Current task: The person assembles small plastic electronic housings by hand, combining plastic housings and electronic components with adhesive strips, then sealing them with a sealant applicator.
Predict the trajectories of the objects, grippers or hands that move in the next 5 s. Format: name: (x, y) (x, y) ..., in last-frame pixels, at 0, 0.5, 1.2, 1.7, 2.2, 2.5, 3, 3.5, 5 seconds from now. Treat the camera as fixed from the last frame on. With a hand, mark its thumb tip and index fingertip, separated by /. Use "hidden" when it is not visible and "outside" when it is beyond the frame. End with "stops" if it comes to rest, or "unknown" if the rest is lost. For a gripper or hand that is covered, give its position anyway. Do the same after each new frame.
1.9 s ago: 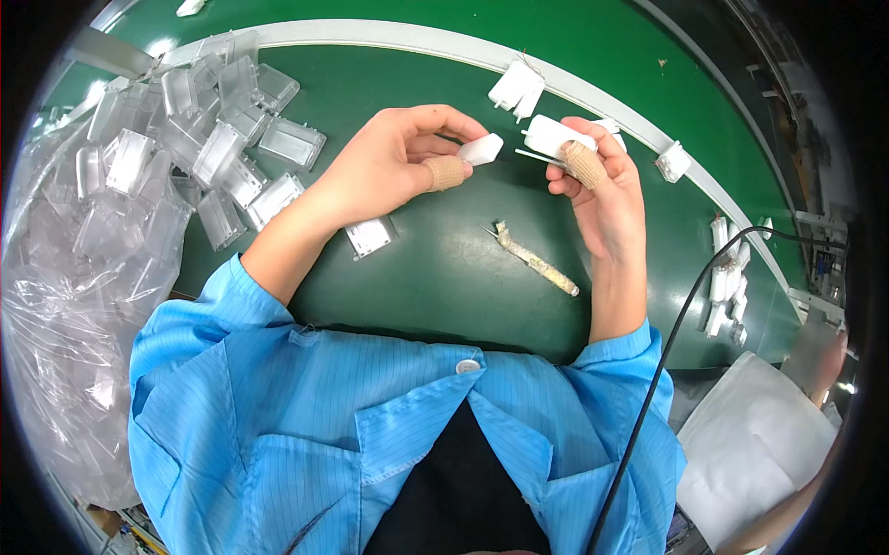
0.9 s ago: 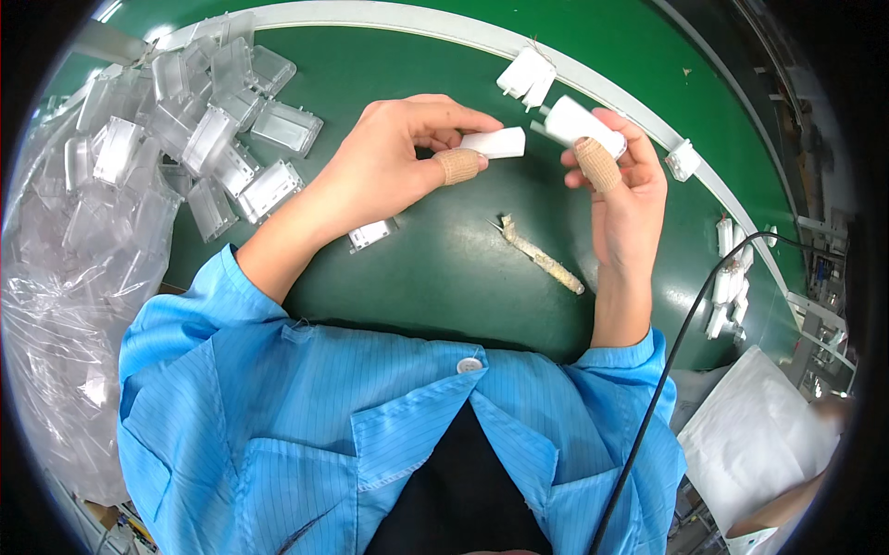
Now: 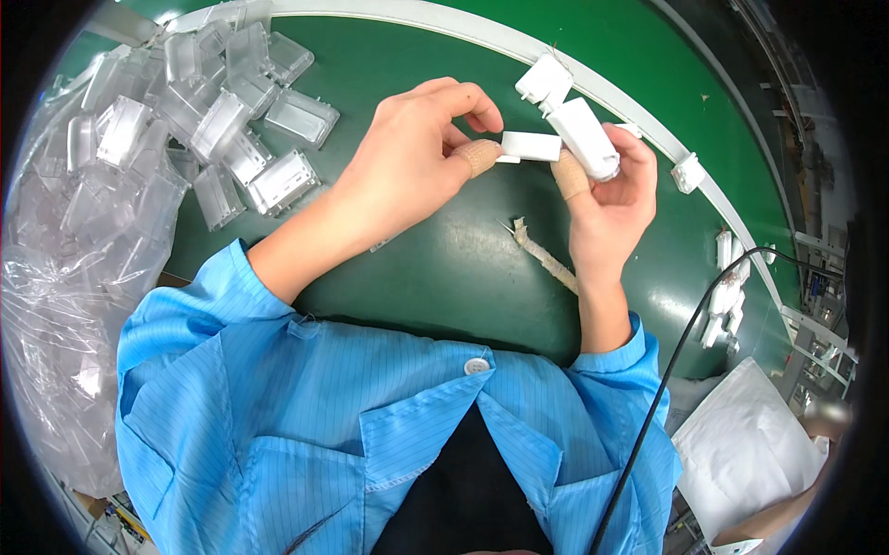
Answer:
white electronic assembly with clear base and prongs: (583, 137) (572, 129) (569, 129) (569, 137) (559, 140) stops
white grooved plastic block: (532, 146) (534, 168) (525, 176) (525, 176) (525, 176) hidden hidden hidden (531, 176)
thin white strip: (508, 160) (517, 126) (513, 118) (510, 120) (528, 151) (537, 156) (536, 160) hidden (526, 153)
left hand: (491, 154)/(484, 138) (489, 132)/(506, 128) (487, 118)/(499, 110) (482, 119)/(497, 111) (502, 155)/(506, 140) (513, 163)/(513, 145) (513, 164)/(519, 142) (512, 168)/(525, 157) (505, 178)/(523, 157)
right hand: (557, 158)/(601, 125) (566, 160)/(581, 114) (581, 162)/(565, 127) (569, 166)/(568, 123) (554, 173)/(566, 119) (573, 158)/(558, 117) (559, 178)/(549, 127) (557, 182)/(544, 130) (580, 170)/(585, 120)

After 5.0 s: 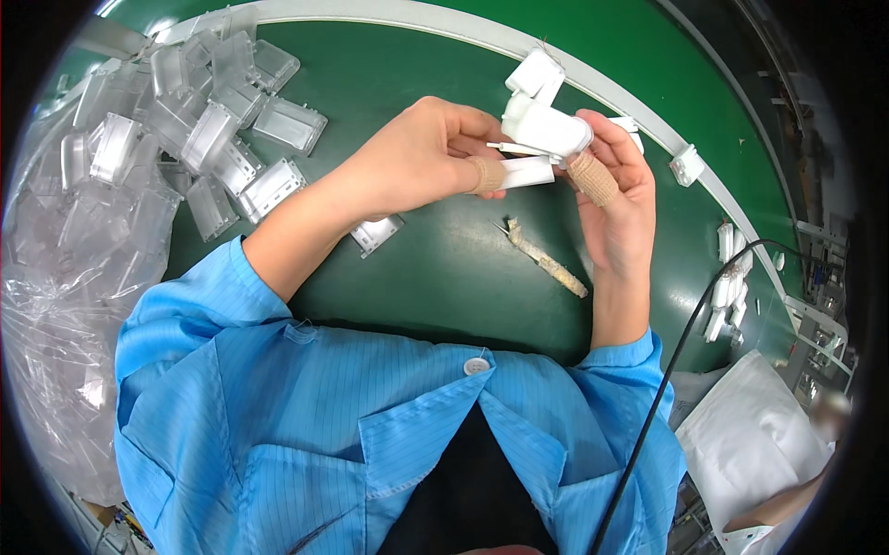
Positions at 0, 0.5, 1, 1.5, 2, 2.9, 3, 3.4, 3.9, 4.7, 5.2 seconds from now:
white electronic assembly with clear base and prongs: (547, 129) (549, 136) (519, 164) (533, 143) (530, 139) (564, 149) (563, 150) (571, 136) (563, 136) (570, 122) (526, 138)
white grooved plastic block: (525, 172) (521, 161) (492, 185) (513, 170) (515, 165) (527, 154) (526, 155) (515, 145) (515, 129) (520, 187) (462, 153)
thin white strip: (520, 148) hidden hidden hidden hidden hidden hidden hidden hidden (557, 132) (512, 152)
left hand: (498, 175)/(517, 153) (491, 138)/(501, 138) (463, 169)/(476, 162) (478, 142)/(493, 143) (502, 160)/(511, 143) (514, 177)/(517, 136) (515, 180)/(522, 134) (501, 166)/(508, 136) (495, 152)/(508, 115) (487, 189)/(514, 176) (463, 168)/(499, 141)
right hand: (575, 164)/(579, 112) (568, 177)/(590, 125) (542, 206)/(559, 150) (551, 190)/(564, 140) (550, 181)/(568, 138) (557, 183)/(561, 137) (556, 184)/(560, 137) (584, 174)/(574, 131) (598, 166)/(578, 127) (608, 154)/(595, 127) (560, 162)/(560, 132)

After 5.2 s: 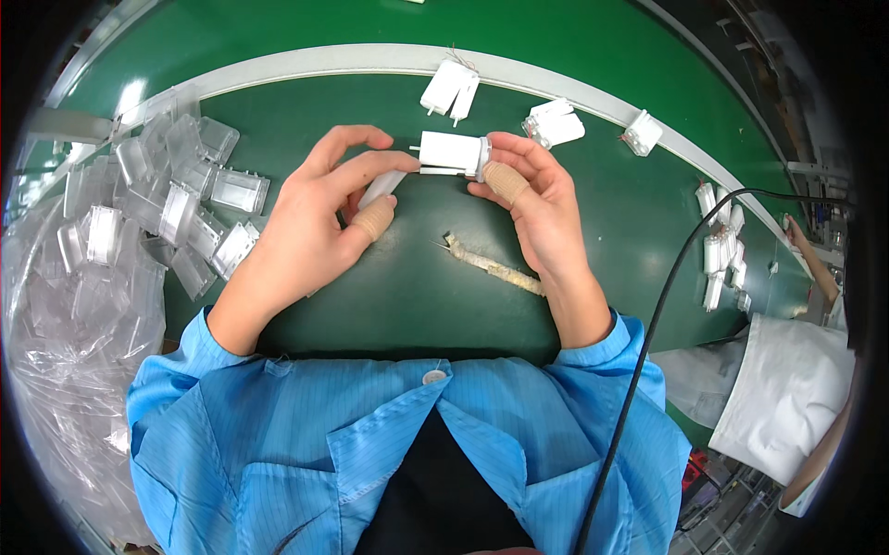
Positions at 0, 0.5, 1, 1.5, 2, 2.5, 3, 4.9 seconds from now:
white electronic assembly with clear base and prongs: (453, 153) (451, 166) (453, 134) (433, 159) (422, 166) (419, 168) (424, 178) (480, 229)
white grooved plastic block: (382, 187) (398, 164) (388, 157) (392, 158) (394, 152) (396, 156) (385, 152) (422, 174)
white electronic assembly with red wires: (554, 123) (554, 123) (554, 123) (554, 123) (554, 123) (554, 123) (554, 123) (538, 138)
left hand: (385, 201)/(413, 168) (390, 183)/(402, 132) (386, 169)/(384, 130) (389, 168)/(384, 146) (389, 171)/(390, 147) (389, 176)/(395, 150) (381, 171)/(382, 149) (414, 187)/(424, 151)
right hand: (490, 169)/(488, 137) (485, 182)/(491, 145) (495, 151)/(492, 123) (465, 149)/(453, 127) (439, 188)/(449, 141) (441, 187)/(451, 147) (448, 205)/(464, 163) (532, 166)/(541, 113)

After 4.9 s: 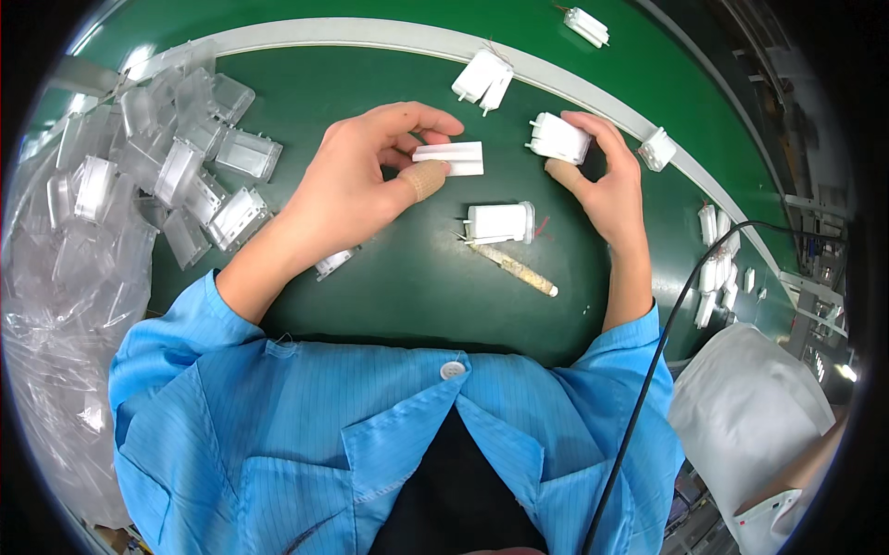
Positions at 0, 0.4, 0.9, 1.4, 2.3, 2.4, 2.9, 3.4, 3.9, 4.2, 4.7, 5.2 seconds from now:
white electronic assembly with clear base and prongs: (499, 223) (499, 223) (499, 223) (499, 223) (499, 223) (499, 223) (499, 223) (499, 223) (499, 223) (517, 184) (504, 157) (511, 154)
white grooved plastic block: (449, 158) (447, 168) (445, 169) (439, 169) (432, 166) (433, 165) (461, 217) (458, 194) (452, 181) (441, 171) (452, 169) (452, 166)
left hand: (439, 170)/(452, 135) (435, 180)/(452, 144) (434, 183)/(449, 144) (428, 180)/(443, 143) (423, 181)/(434, 144) (423, 181)/(434, 143) (448, 228)/(474, 207) (453, 211)/(471, 185) (443, 192)/(452, 166) (427, 171)/(441, 147) (440, 160)/(442, 158) (436, 158)/(441, 148)
right hand: (551, 166)/(566, 115) (548, 182)/(575, 134) (548, 183)/(565, 134) (550, 183)/(562, 122) (561, 181)/(600, 104) (558, 181)/(598, 103) (553, 169)/(589, 110) (521, 249)/(532, 184) (513, 245)/(520, 183) (525, 212)/(531, 161) (502, 198)/(520, 134) (519, 189)/(536, 134)

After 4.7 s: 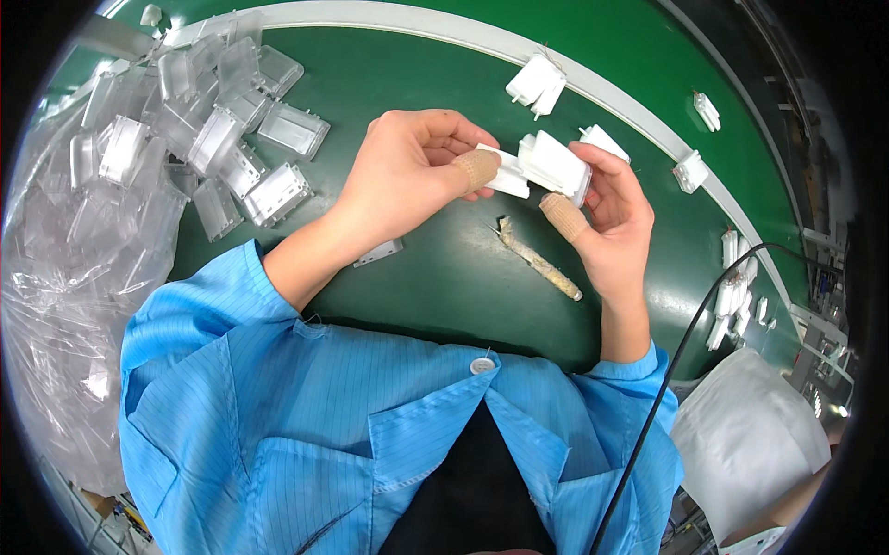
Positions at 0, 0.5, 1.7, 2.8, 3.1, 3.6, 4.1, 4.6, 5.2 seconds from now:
white electronic assembly with clear base and prongs: (554, 165) (559, 162) (548, 155) (549, 152) (549, 152) (551, 154) (541, 151) (528, 154) (523, 168)
white grooved plastic block: (503, 171) (503, 168) (525, 173) (523, 177) (528, 183) (536, 198) stops
left hand: (493, 160)/(493, 158) (489, 158)/(493, 148) (498, 178)/(506, 145) (506, 166)/(505, 153) (510, 165)/(510, 155) (523, 189)/(526, 176) (518, 184)/(523, 171) (512, 208)/(546, 179) (515, 195)/(535, 144)
right hand: (547, 204)/(571, 145) (564, 197)/(585, 147) (575, 191)/(581, 146) unknown

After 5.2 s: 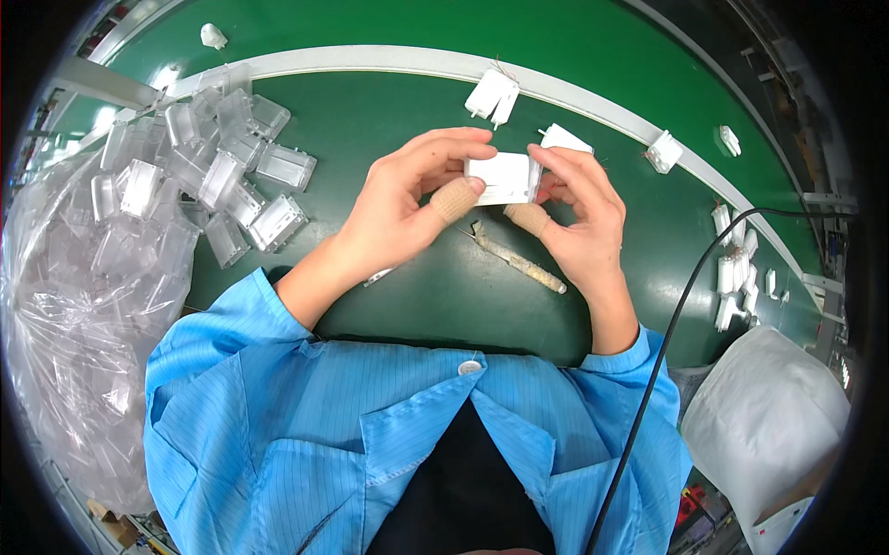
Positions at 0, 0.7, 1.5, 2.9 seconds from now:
white electronic assembly with clear base and prongs: (501, 178) (464, 188) (544, 193) (606, 202)
white plastic electronic assembly: (729, 140) (729, 140) (726, 137) (680, 223)
white plastic electronic assembly: (213, 36) (213, 36) hidden (521, 147)
left hand: (479, 197)/(490, 148) (475, 204)/(486, 165) (252, 17)/outside (493, 138)/(525, 115)
right hand: (514, 208)/(531, 152) (489, 225)/(502, 164) (729, 137)/(731, 105) (576, 226)/(594, 186)

